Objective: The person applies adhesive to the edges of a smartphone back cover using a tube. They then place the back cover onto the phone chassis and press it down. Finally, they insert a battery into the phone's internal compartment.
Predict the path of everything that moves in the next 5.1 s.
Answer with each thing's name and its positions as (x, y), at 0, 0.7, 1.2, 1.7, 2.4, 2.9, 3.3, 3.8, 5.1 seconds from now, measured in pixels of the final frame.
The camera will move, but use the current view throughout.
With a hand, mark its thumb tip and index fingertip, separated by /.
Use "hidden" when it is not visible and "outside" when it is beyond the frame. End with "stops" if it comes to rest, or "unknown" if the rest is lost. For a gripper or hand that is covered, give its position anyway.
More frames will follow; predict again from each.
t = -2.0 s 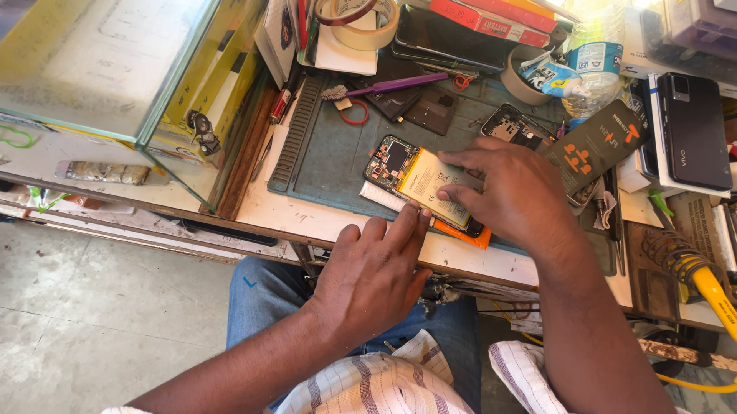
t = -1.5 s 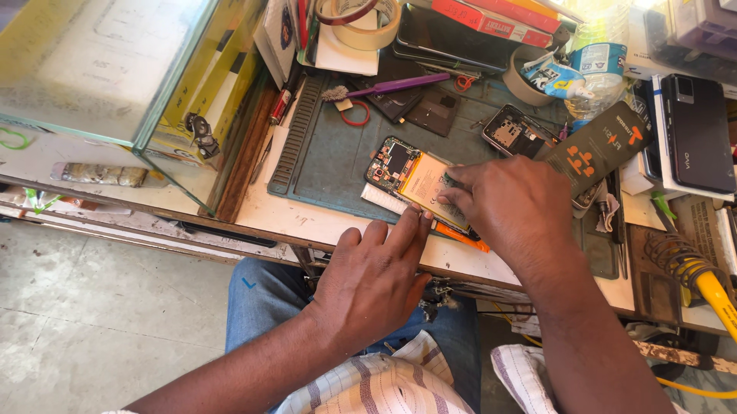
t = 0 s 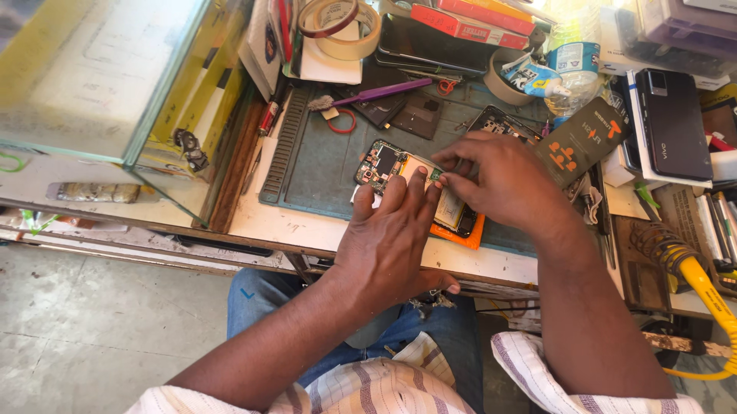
left hand: (455, 294)/(430, 183) (407, 252)/(372, 177) (392, 221)/(375, 148) (400, 217)/(375, 140) stops
right hand: (448, 183)/(442, 160) (416, 207)/(418, 164) (446, 172)/(442, 150) (437, 182)/(439, 162) (439, 169)/(446, 167) (442, 172)/(451, 168) (440, 192)/(443, 160) (450, 185)/(441, 160) (442, 193)/(441, 174)

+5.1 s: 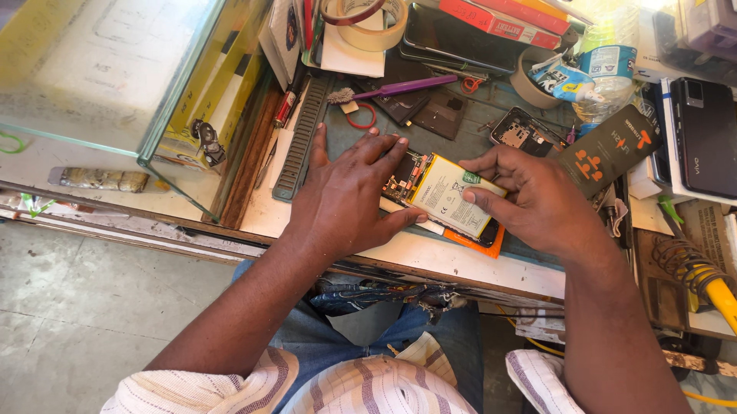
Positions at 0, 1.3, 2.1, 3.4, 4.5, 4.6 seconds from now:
left hand: (422, 217)/(397, 140) (419, 213)/(398, 139) (419, 214)/(399, 139) (460, 260)/(470, 202) (443, 224)/(451, 191) (440, 223)/(450, 180)
right hand: (468, 195)/(467, 175) (461, 197)/(464, 171) (465, 201)/(477, 168) (481, 183)/(489, 182) (481, 200)/(464, 167) (482, 203)/(465, 167)

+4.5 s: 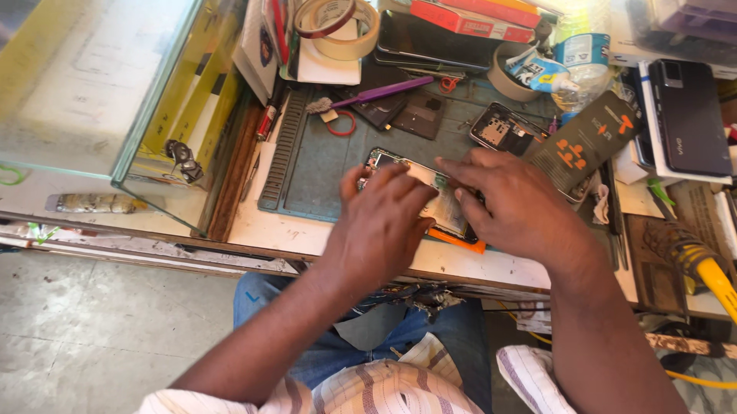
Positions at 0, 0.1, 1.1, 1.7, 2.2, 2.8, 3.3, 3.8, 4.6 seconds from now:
left hand: (426, 224)/(431, 192) (423, 223)/(429, 181) (412, 220)/(411, 173) (409, 213)/(411, 177) (425, 263)/(414, 219) (422, 260)/(413, 220) (423, 260)/(414, 221) (421, 259)/(414, 221) (417, 258)/(415, 216)
right hand: (461, 198)/(442, 167) (462, 201)/(443, 167) (450, 226)/(452, 183) (463, 225)/(468, 157) (429, 182)/(417, 155) (409, 176)/(406, 165) (420, 177)/(404, 166) (413, 173)/(398, 167) (455, 154)/(452, 135)

